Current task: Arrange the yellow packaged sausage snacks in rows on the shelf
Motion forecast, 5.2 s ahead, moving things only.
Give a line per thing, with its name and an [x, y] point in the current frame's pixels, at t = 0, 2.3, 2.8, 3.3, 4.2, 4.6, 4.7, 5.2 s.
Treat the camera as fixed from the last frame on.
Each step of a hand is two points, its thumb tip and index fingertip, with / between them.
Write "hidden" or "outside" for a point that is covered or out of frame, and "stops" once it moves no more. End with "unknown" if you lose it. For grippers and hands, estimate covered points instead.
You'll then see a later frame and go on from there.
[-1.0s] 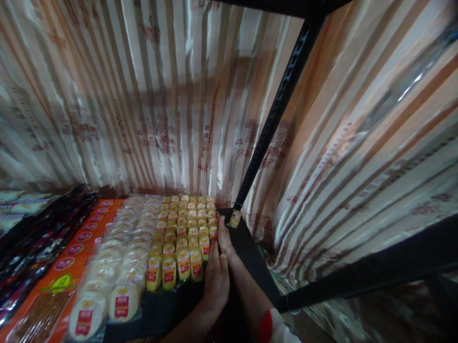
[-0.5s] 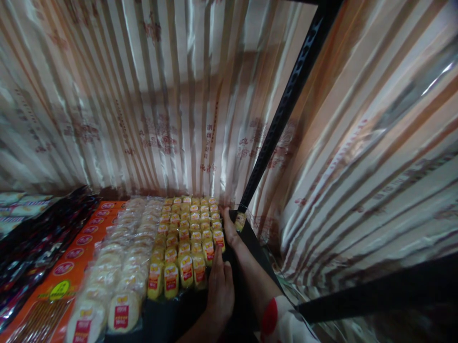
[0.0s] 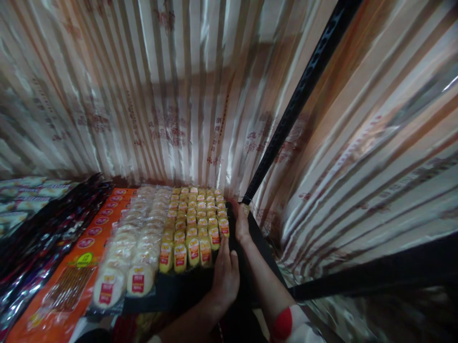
yellow packaged sausage snack: hidden hidden [172, 335] outside [199, 342] [215, 329] [218, 321] [238, 278]
left hand: [233, 254]/[229, 242] outside/[166, 333] outside/[166, 341] outside/[172, 341] outside outside/[213, 334] outside/[217, 328] [235, 296]/[236, 287]

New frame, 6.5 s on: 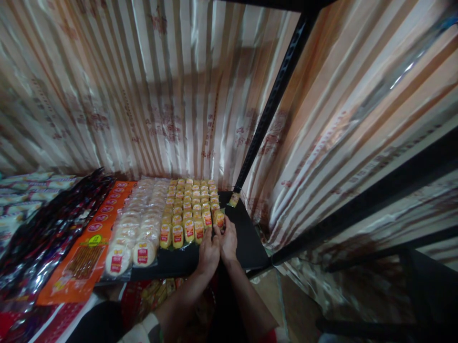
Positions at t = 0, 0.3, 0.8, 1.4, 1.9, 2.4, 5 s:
left hand: [215, 236]/[212, 227] [214, 237]/[211, 228] [214, 237]/[211, 228] [214, 238]/[211, 228] [216, 238]/[215, 228] [215, 241]/[213, 231] [172, 320]/[174, 320]
right hand: [217, 225]/[222, 216] [216, 224]/[221, 215] [218, 223]/[220, 215] [217, 223]/[221, 214] [217, 225]/[220, 214] [216, 226]/[221, 216] [175, 294]/[173, 302]

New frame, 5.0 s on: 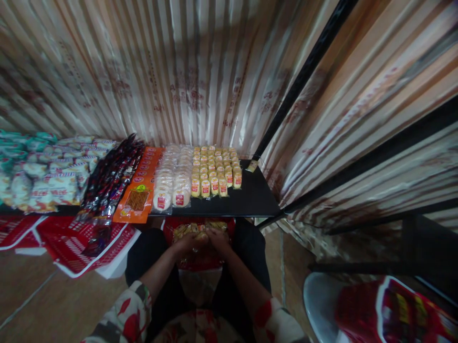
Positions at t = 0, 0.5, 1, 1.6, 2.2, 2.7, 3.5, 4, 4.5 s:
yellow packaged sausage snack: [202, 232] [216, 231] [230, 216] [244, 200] [242, 192] [237, 186] [234, 184] stops
left hand: [205, 242]/[206, 244] [218, 239]/[219, 233] [228, 222]/[226, 218] [236, 206]/[235, 198] [235, 198]/[234, 192] [229, 198]/[227, 190] [228, 199]/[227, 191] [229, 199]/[230, 191] [229, 200]/[233, 194]
right hand: [206, 228]/[204, 234] [222, 224]/[218, 224] [232, 222]/[230, 215] [242, 206]/[244, 197] [239, 201]/[240, 194] [235, 194]/[241, 185] [234, 192]/[234, 191] [235, 193]/[236, 188] [238, 192]/[236, 189]

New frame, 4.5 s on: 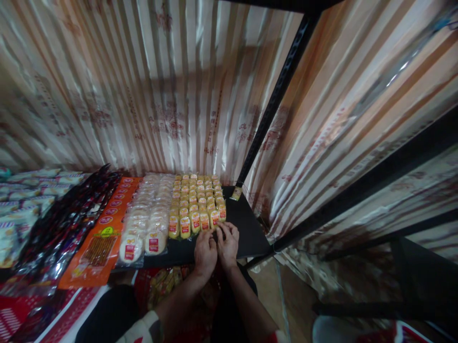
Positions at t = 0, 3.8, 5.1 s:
yellow packaged sausage snack: hidden [203, 280] [231, 239]
left hand: [210, 240]/[214, 231] [195, 283]/[196, 260] [228, 243]/[228, 235]
right hand: [220, 229]/[218, 224] [212, 280]/[202, 273] [229, 249]/[231, 237]

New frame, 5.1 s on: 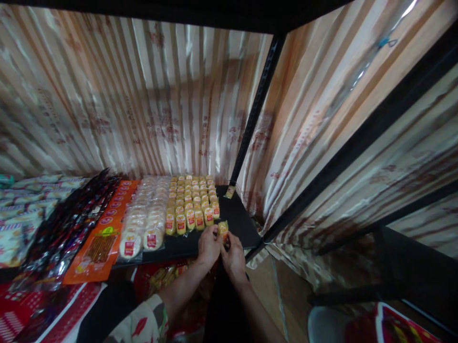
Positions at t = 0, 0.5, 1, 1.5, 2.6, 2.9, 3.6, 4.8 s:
yellow packaged sausage snack: [223, 232] [223, 219] [219, 215] [218, 215] [216, 210] stops
left hand: [220, 236]/[221, 229] [210, 233]/[217, 222] [206, 233]/[212, 223] [207, 233]/[215, 222] [216, 231]/[221, 220] [216, 229]/[221, 217] [216, 230]/[221, 219] [211, 231]/[221, 217]
right hand: [222, 241]/[225, 231] [220, 225]/[226, 218] [219, 220]/[222, 213] [218, 220]/[219, 214] [224, 203]/[219, 199] [223, 204]/[217, 200] [224, 192]/[217, 190] unknown

